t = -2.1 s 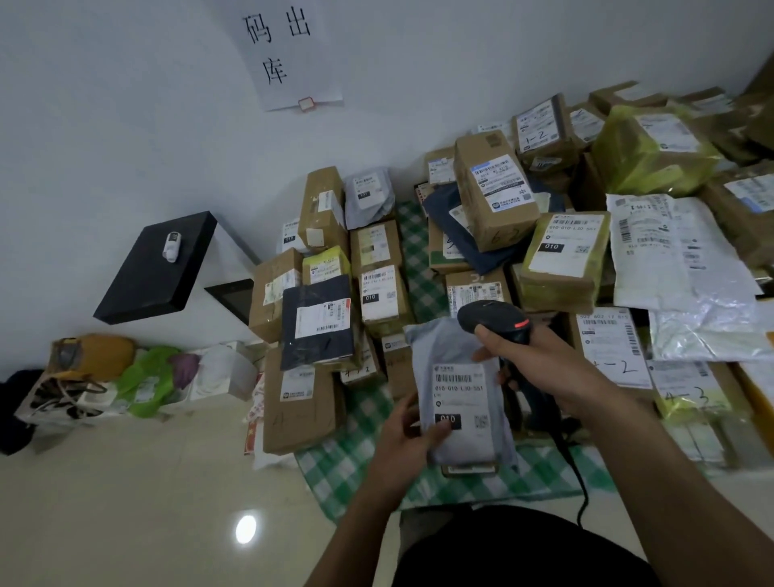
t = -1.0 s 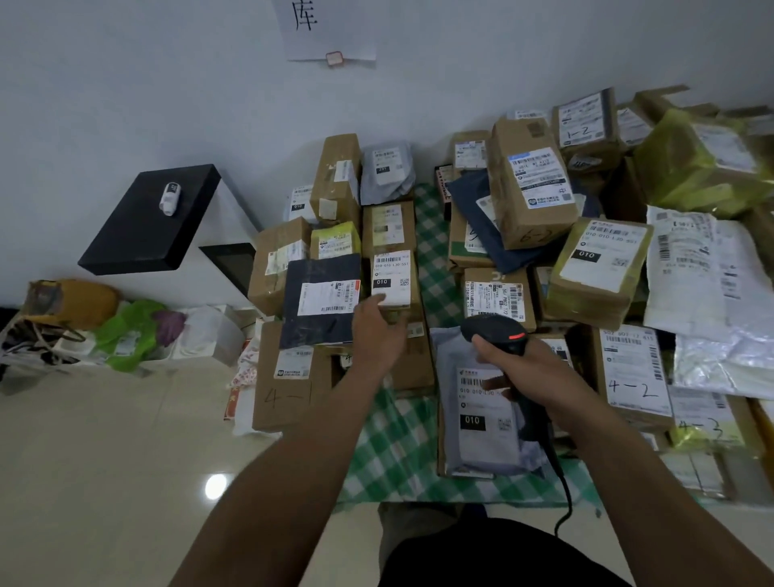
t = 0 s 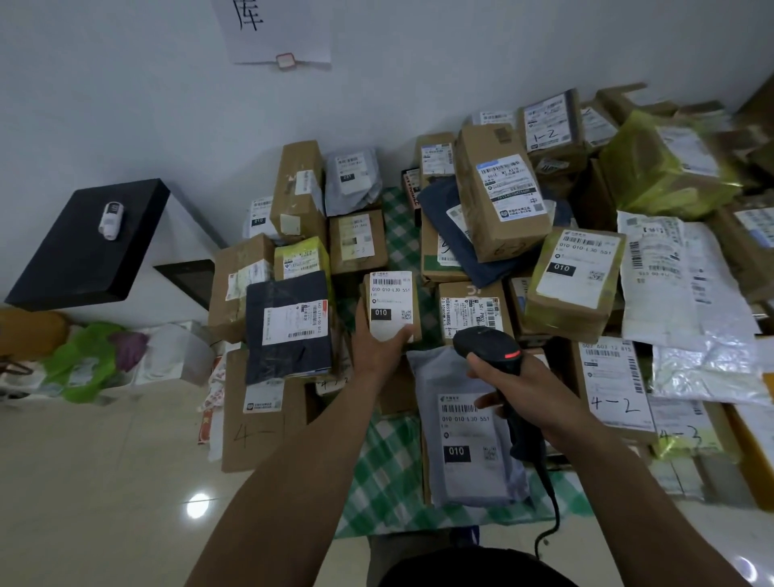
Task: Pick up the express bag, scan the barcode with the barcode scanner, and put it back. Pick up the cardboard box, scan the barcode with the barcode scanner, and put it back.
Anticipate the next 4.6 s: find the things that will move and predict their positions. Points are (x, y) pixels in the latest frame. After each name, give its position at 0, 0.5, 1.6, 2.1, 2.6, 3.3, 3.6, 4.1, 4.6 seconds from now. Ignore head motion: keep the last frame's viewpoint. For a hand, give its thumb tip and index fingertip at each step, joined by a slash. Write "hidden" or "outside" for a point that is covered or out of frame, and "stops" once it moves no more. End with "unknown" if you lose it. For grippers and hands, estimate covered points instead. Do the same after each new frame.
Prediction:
black barcode scanner: (499, 361) (508, 347) (556, 310) (564, 331) (520, 361) (469, 389) (473, 387) (476, 396) (485, 374)
small taped cardboard box with 010 label: (391, 305) (379, 297) (418, 272) (483, 287) (498, 292) stops
long narrow cardboard box: (398, 387) (398, 387) (398, 387) (398, 387) (398, 387) (378, 346) (380, 349) (378, 335) (353, 311)
left hand: (411, 329)/(370, 300) (400, 320)/(338, 282) (424, 303)/(382, 270) (484, 299)/(476, 296) (405, 327)/(401, 325) (413, 393)/(375, 379) (415, 407)/(380, 369) (411, 410)/(355, 363) (391, 390)/(335, 338)
right hand: (470, 357)/(467, 345) (474, 342)/(470, 333) (517, 301)/(510, 303) (526, 321)/(520, 320) (487, 357)/(482, 356) (439, 392)/(440, 386) (443, 395)/(443, 385) (445, 399)/(446, 389) (450, 374)/(449, 361)

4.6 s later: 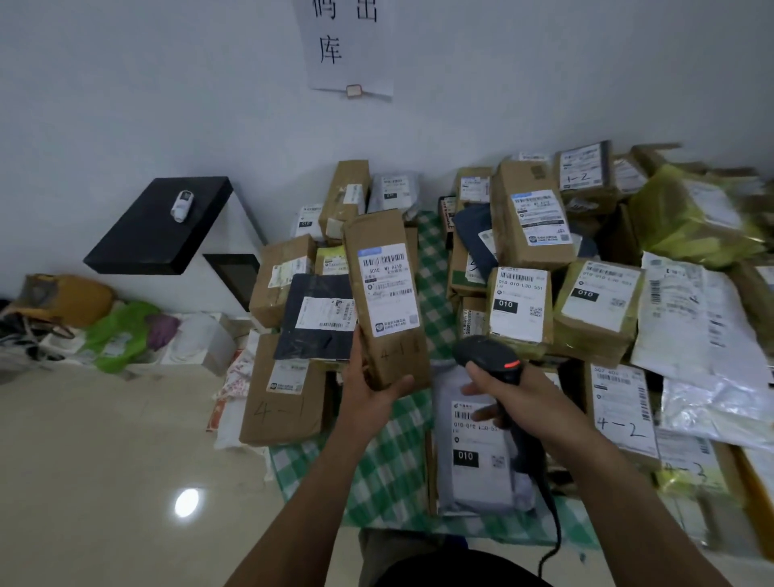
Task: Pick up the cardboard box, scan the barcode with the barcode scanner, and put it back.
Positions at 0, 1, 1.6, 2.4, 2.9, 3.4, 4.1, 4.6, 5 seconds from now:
black barcode scanner: (499, 369) (492, 347) (484, 388) (485, 389) (488, 388) (485, 382) (458, 373) (472, 364) (503, 343)
long narrow cardboard box: (387, 300) (390, 304) (407, 348) (425, 338) (433, 327) (433, 306) stops
dark flat express bag with white label: (318, 317) (318, 317) (318, 317) (318, 317) (318, 317) (318, 317) (324, 316) (359, 300) (405, 271)
left hand: (409, 381)/(366, 325) (416, 382)/(356, 327) (409, 407)/(384, 368) (420, 371)/(415, 357) (428, 366)/(426, 349) (415, 362)/(412, 349) (332, 340)/(291, 336) (314, 332)/(312, 311) (376, 323)/(365, 307)
right hand: (468, 364)/(468, 355) (461, 342)/(456, 334) (454, 382)/(457, 381) (454, 385)/(460, 384) (458, 385)/(463, 386) (457, 379)/(464, 380) (431, 369)/(433, 355) (443, 358)/(441, 352) (472, 334)/(466, 331)

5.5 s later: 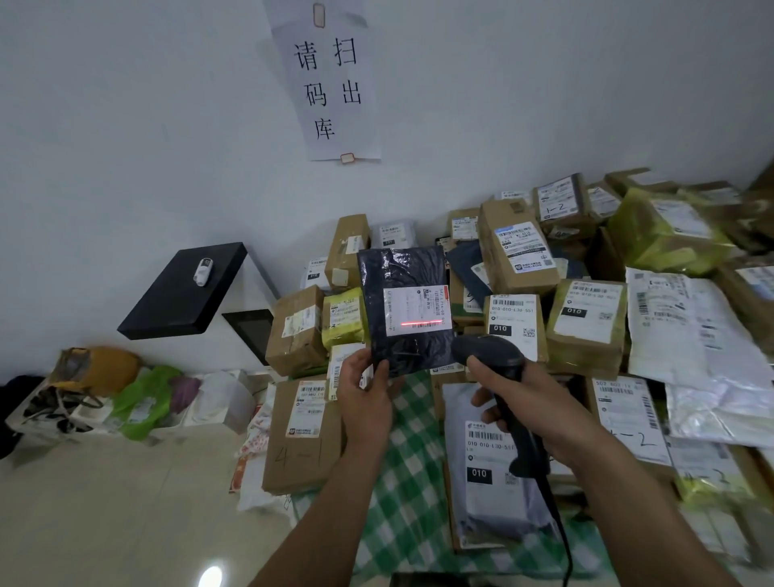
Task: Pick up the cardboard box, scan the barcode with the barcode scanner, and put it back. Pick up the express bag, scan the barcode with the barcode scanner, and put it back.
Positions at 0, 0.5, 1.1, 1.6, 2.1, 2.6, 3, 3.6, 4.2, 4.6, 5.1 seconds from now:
black barcode scanner: (499, 366) (557, 353) (608, 377) (453, 369) (365, 349) (373, 370) (369, 375) (349, 382) (391, 388) (407, 429) (405, 422)
dark flat express bag with white label: (408, 310) (482, 286) (578, 294) stops
small yellowish taped box with large white label: (345, 368) (345, 368) (345, 368) (345, 368) (344, 371) (344, 376) (339, 349) (332, 341) (365, 386) (395, 471) (407, 478)
left hand: (383, 363)/(374, 349) (446, 331)/(440, 316) (518, 331)/(522, 333) (374, 396)/(361, 380) (352, 384)/(334, 379) (354, 396)/(330, 373) (343, 372)/(321, 343) (331, 351)/(316, 334) (360, 407)/(342, 364) (388, 495)/(391, 446) (365, 422)/(366, 412)
right hand: (470, 359)/(468, 351) (525, 345)/(523, 339) (572, 367)/(564, 371) (423, 366)/(424, 363) (340, 344)/(348, 352) (351, 365)/(357, 374) (347, 375)/(354, 387) (324, 383)/(333, 383) (366, 383)/(373, 397) (384, 422)/(386, 448) (383, 415)/(386, 435)

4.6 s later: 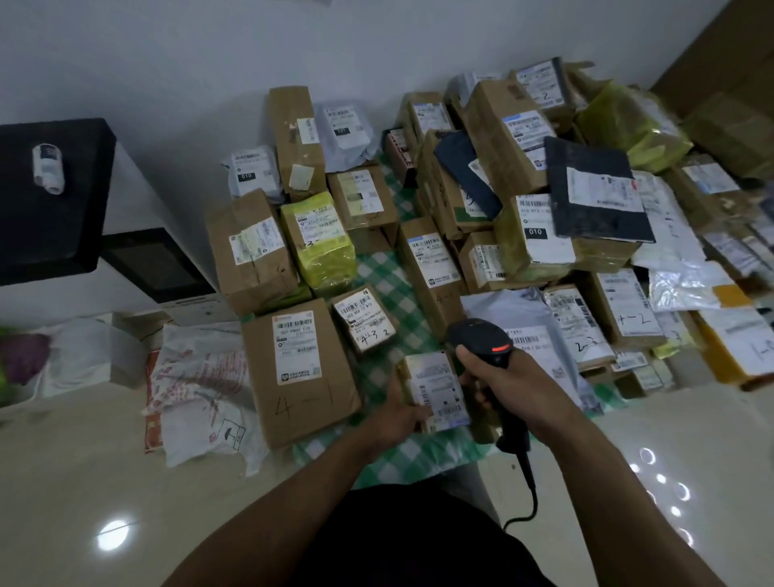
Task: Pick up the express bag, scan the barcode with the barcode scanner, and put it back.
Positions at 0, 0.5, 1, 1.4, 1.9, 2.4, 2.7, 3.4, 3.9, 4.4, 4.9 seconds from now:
black barcode scanner: (489, 351) (479, 344) (471, 323) (479, 320) (481, 322) (469, 336) (468, 336) (509, 314) (515, 312) (459, 315) (400, 352)
small cardboard box marked 4-3: (364, 320) (364, 320) (374, 308) (395, 310) (396, 298) (390, 300) (389, 300) (436, 267) (457, 275) stops
left hand: (430, 416)/(415, 368) (389, 350)/(384, 339) (402, 323)/(347, 311) (411, 332)/(366, 300) (409, 330)/(364, 289) (406, 332)/(358, 288) (406, 333)/(357, 288) (441, 281)/(413, 258) (460, 288)/(451, 272) (360, 325)/(344, 309) (327, 408)/(263, 381)
right hand: (460, 349)/(461, 375) (452, 341)/(452, 361) (444, 321)/(442, 337) (453, 320)/(450, 335) (453, 323)/(450, 344) (440, 340)/(450, 363) (439, 339)/(449, 360) (480, 313)/(475, 319) (486, 308)/(483, 316) (430, 317)/(431, 335) (371, 357)/(375, 360)

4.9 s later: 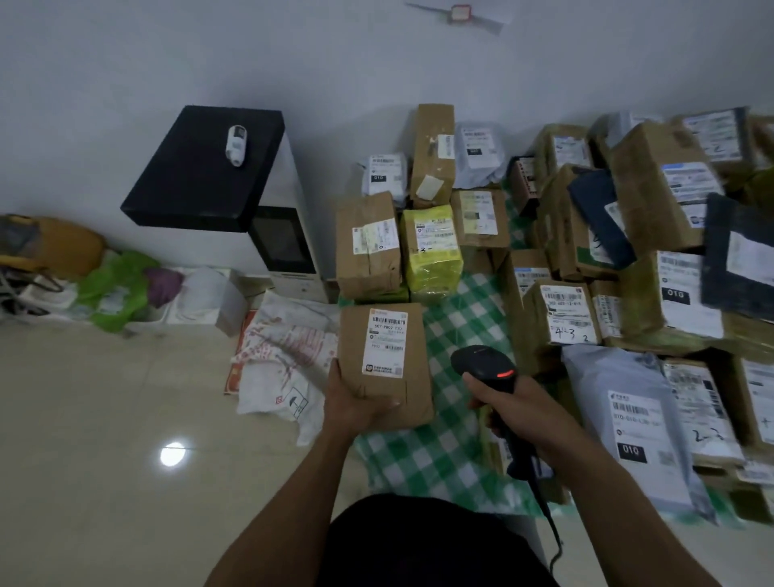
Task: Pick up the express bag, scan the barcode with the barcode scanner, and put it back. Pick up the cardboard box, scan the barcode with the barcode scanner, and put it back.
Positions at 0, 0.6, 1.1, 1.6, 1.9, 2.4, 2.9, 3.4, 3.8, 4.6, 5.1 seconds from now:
black barcode scanner: (493, 376) (479, 384) (515, 358) (532, 370) (539, 372) (525, 384) (517, 336) (537, 305) (542, 304) (538, 318) (500, 341)
large flat cardboard box marked 4-1: (385, 366) (390, 376) (428, 324) (436, 329) (439, 345) (435, 403) stops
small bright yellow taped box: (432, 248) (432, 248) (432, 248) (432, 248) (432, 248) (432, 248) (432, 248) (435, 226) (438, 233) (453, 281) (446, 340)
left hand: (401, 407)/(348, 364) (390, 428)/(337, 368) (428, 374)/(367, 320) (433, 382)/(377, 327) (430, 396)/(379, 333) (430, 446)/(382, 389) (431, 371)/(401, 348) (460, 236)/(421, 214) (473, 258)/(406, 232) (474, 309)/(430, 280) (457, 356)/(415, 329)
right hand: (464, 372)/(466, 376) (449, 384)/(450, 392) (486, 356)/(479, 363) (501, 363)/(496, 377) (510, 364)/(502, 363) (497, 374)/(493, 373) (487, 330)/(484, 347) (508, 300)/(506, 311) (516, 300)/(513, 303) (510, 311)/(508, 311) (473, 334)/(471, 330)

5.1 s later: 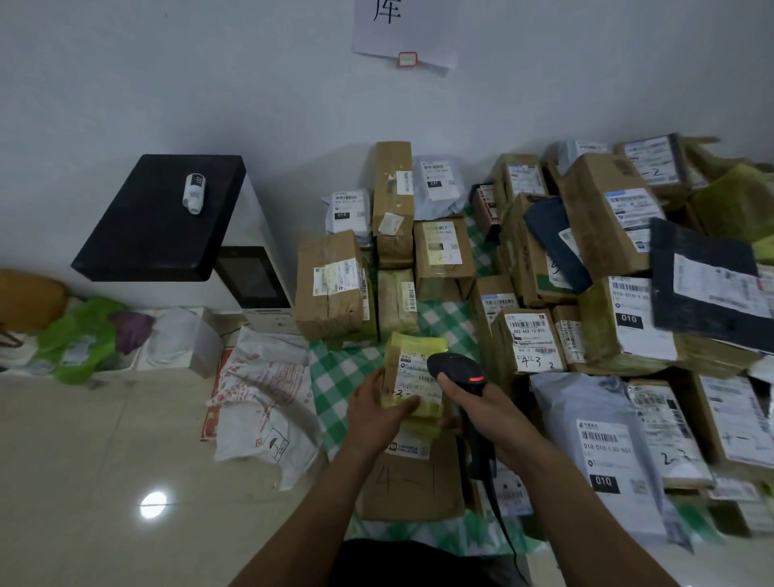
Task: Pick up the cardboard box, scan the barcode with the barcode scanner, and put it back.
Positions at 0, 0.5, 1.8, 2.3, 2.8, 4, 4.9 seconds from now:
black barcode scanner: (464, 380) (494, 356) (512, 358) (548, 371) (544, 369) (527, 295) (528, 283)
small bright yellow taped box: (415, 379) (424, 353) (427, 305) (475, 362) (473, 380) stops
small brown cardboard box with yellow-striped label: (444, 248) (444, 248) (444, 248) (444, 248) (444, 248) (444, 248) (466, 238)
left hand: (426, 396)/(384, 368) (418, 383)/(394, 339) (431, 339)/(388, 282) (479, 383)/(452, 340) (466, 387)/(459, 370) (447, 267)/(422, 260) (458, 243)/(438, 236)
right hand: (437, 375)/(436, 369) (463, 347)/(461, 347) (482, 347)/(485, 377) (520, 355)/(513, 360) (514, 357)/(508, 359) (505, 282)/(498, 294) (508, 271)/(501, 279)

